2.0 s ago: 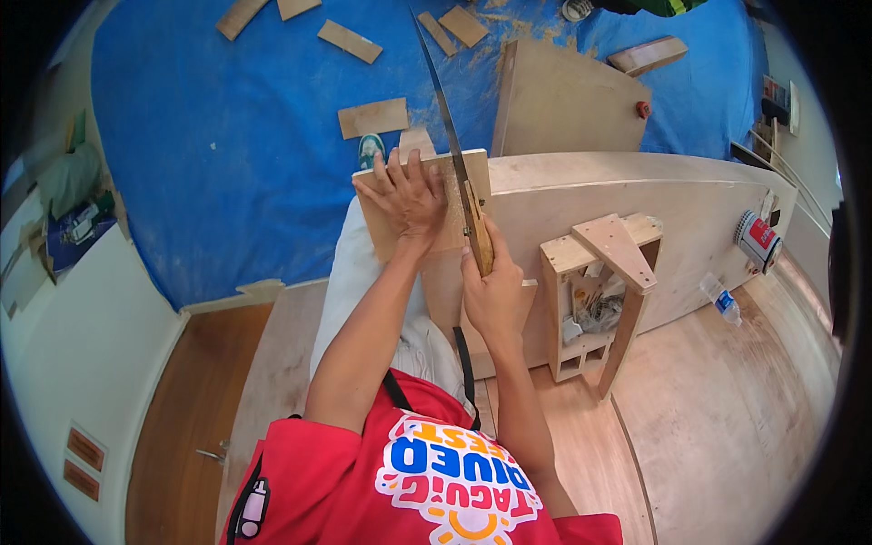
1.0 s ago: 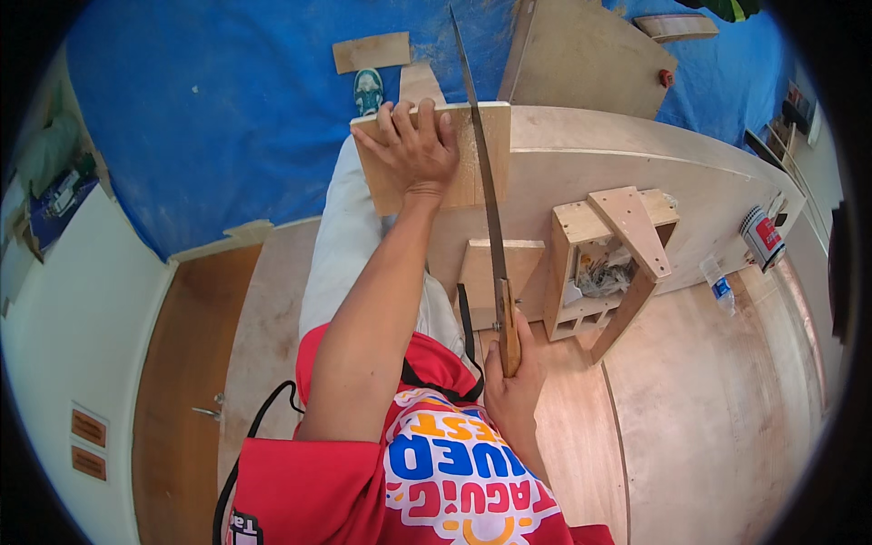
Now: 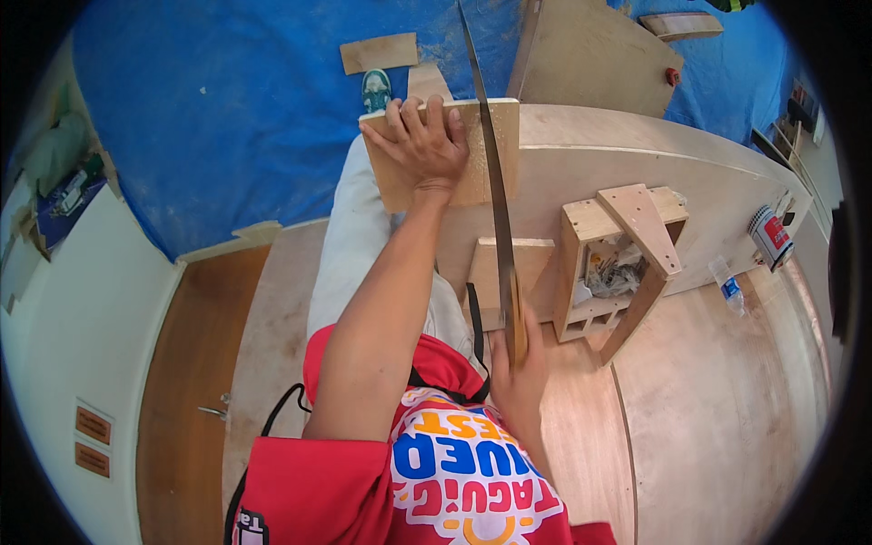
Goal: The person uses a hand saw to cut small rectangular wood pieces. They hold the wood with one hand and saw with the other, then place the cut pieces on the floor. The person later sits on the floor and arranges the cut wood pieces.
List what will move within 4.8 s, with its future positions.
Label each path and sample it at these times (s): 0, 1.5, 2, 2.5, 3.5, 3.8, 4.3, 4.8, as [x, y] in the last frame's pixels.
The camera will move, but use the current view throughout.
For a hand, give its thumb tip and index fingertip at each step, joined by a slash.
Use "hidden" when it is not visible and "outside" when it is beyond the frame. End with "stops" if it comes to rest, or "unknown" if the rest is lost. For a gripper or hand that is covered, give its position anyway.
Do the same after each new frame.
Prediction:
hand saw with wooden handle: [500, 211] [488, 109] [489, 105] [485, 113] [502, 269] [492, 138] [503, 255] [505, 258]
right hand: [500, 331]/[522, 295] [496, 208]/[516, 168] [495, 193]/[515, 152] [493, 198]/[510, 162] [495, 398]/[518, 366] [495, 240]/[513, 207] [499, 382]/[518, 351] [502, 391]/[525, 359]

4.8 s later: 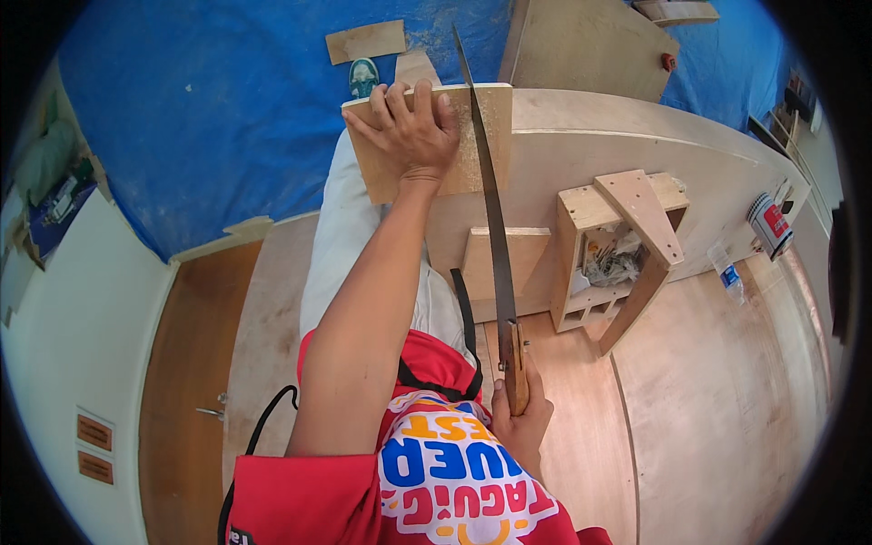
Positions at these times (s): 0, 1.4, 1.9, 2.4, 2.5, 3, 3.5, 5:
hand saw with wooden handle: [499, 248] [486, 156] [475, 78] [494, 232] [490, 176] [479, 112] [469, 99] [472, 83]
rectangular plywood board with saw cut: [431, 140] [430, 140] [430, 142] [432, 142] [433, 142] [427, 132] [423, 123] [426, 129]
left hand: [444, 94]/[428, 89] [444, 94]/[428, 86] [447, 98]/[428, 89] [448, 95]/[429, 93] [448, 97]/[429, 93] [441, 72]/[418, 78] [442, 97]/[418, 61] [444, 103]/[423, 74]
right hand: [499, 388]/[521, 354] [493, 265]/[509, 228] [480, 160]/[497, 122] [492, 356]/[514, 321] [488, 285]/[506, 248] [479, 210]/[501, 166] [483, 208]/[498, 158] [482, 172]/[499, 130]

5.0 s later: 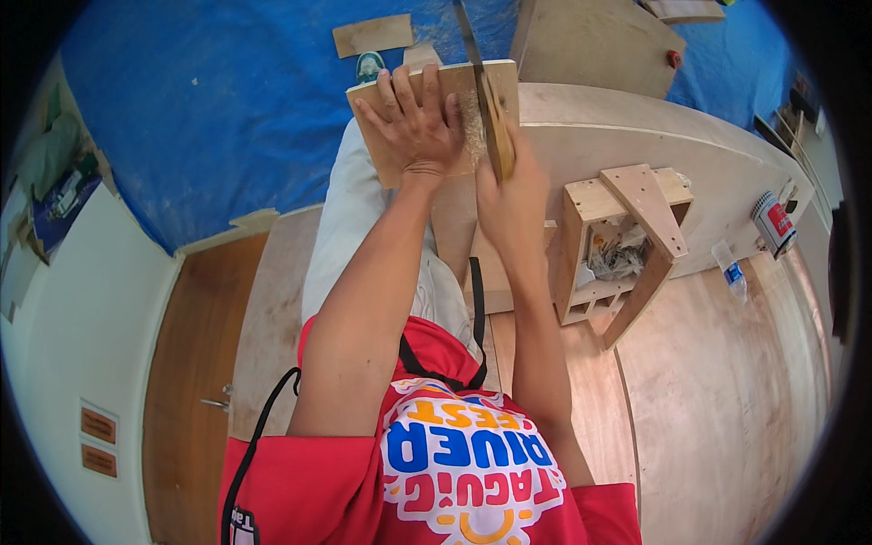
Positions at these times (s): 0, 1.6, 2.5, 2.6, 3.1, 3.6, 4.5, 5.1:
hand saw with wooden handle: [480, 76] [500, 234] [496, 180] [481, 87] [504, 236] [493, 168] [508, 240] [496, 204]
right hand: [490, 163]/[506, 122] [499, 361]/[520, 323] [500, 291]/[522, 252] [490, 188]/[507, 145] [498, 373]/[516, 345] [500, 282]/[518, 239] [512, 373]/[530, 336] [499, 326]/[517, 287]

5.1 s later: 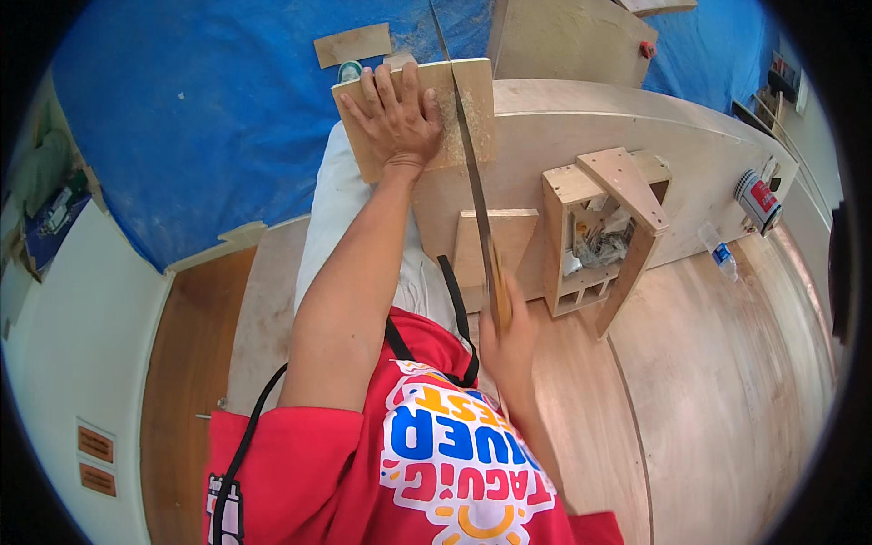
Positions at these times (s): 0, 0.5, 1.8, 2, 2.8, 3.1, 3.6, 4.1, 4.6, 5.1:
hand saw with wooden handle: [477, 191] [456, 70] [453, 67] [475, 180] [457, 83] [416, 73] [366, 31] [411, 68] [406, 57] [443, 117]
rectangular plywood board with saw cut: [417, 117] [418, 118] [417, 119] [418, 119] [427, 119] [399, 116] [363, 117] [372, 106] [373, 111] [413, 131]
left hand: [431, 91]/[410, 64] [434, 93]/[413, 66] [431, 90]/[410, 64] [433, 92]/[414, 65] [428, 101]/[399, 72] [382, 107]/[352, 84] [338, 111]/[305, 85] [386, 84]/[366, 53] [388, 79]/[375, 59] [400, 98]/[380, 79]
right hand: [488, 309]/[503, 270] [473, 163]/[484, 126] [463, 151]/[476, 117] [483, 294]/[500, 259] [451, 149]/[476, 121] [412, 153]/[438, 107] [362, 168]/[386, 103] [399, 148]/[431, 108] [406, 148]/[428, 114] [440, 204]/[460, 165]

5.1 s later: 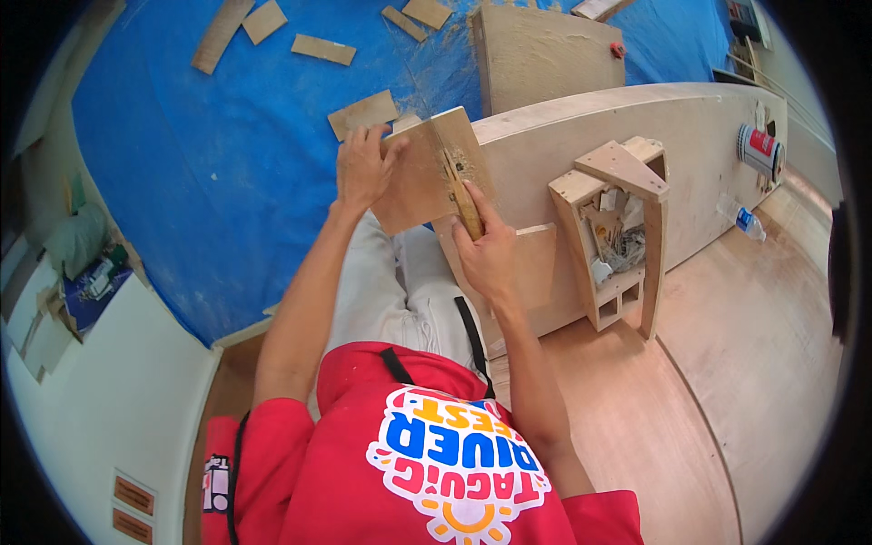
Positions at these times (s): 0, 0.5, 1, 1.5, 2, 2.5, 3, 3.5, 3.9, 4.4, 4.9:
hand saw with wooden handle: [441, 147] [365, 144] [352, 280] [428, 177] [447, 151] [460, 156] [440, 130] [438, 127] [454, 136] [492, 212] [463, 162]
rectangular plywood board with saw cut: [424, 170] [358, 210] [377, 286] [389, 173] [396, 176] [406, 158] [425, 165] [414, 161] [425, 164] stops
left hand: [406, 143]/[387, 131] [331, 211]/[329, 183] [334, 286]/[314, 282] [402, 143]/[375, 124] [399, 148]/[375, 126] [408, 131]/[375, 118] [406, 130]/[389, 142] [427, 143]/[406, 114] [435, 146]/[413, 117] [427, 140]/[403, 116] [427, 142]/[403, 117]
right hand: [455, 223]/[467, 186] [412, 295]/[426, 227] [429, 401]/[440, 355] [386, 251]/[421, 227] [384, 248]/[423, 226] [427, 256]/[463, 222] [453, 205]/[473, 170] [469, 207]/[478, 173] [476, 217]/[485, 180] [532, 317]/[539, 275] [499, 247]/[502, 210]

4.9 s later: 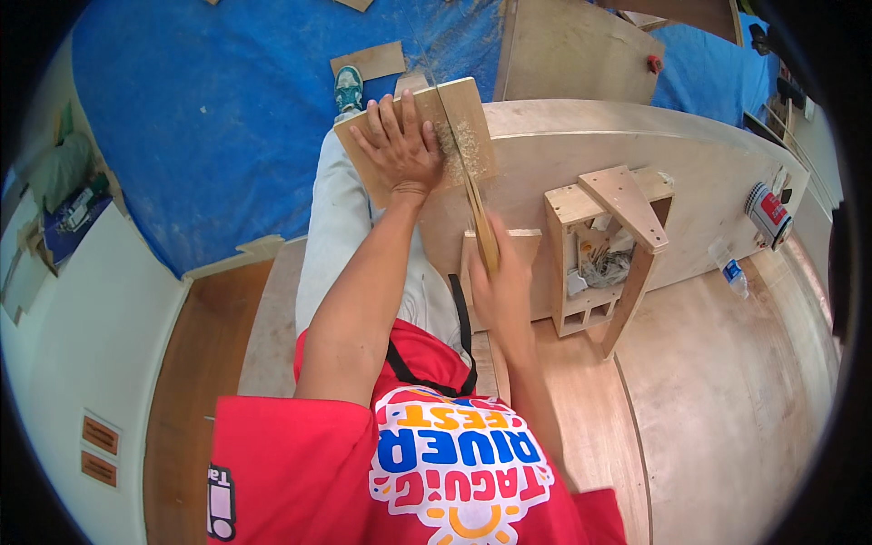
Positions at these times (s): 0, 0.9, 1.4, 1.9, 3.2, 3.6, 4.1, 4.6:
hand saw with wooden handle: [461, 157] [463, 161] [477, 214] [474, 208] [486, 179] [480, 157] [489, 184] [496, 224]
rectangular plywood board with saw cut: [417, 140] [418, 143] [419, 142] [426, 147] [427, 122] stops
left hand: [427, 123]/[406, 92] [432, 127]/[414, 95] [433, 126]/[413, 96] [441, 129]/[427, 100] [440, 119]/[419, 82] stops
right hand: [478, 255]/[490, 217] [473, 253]/[487, 218] [488, 326]/[510, 289] [478, 332]/[496, 298] [504, 284]/[519, 242] [496, 259]/[508, 215] [507, 300]/[524, 256] [513, 353]/[530, 312]

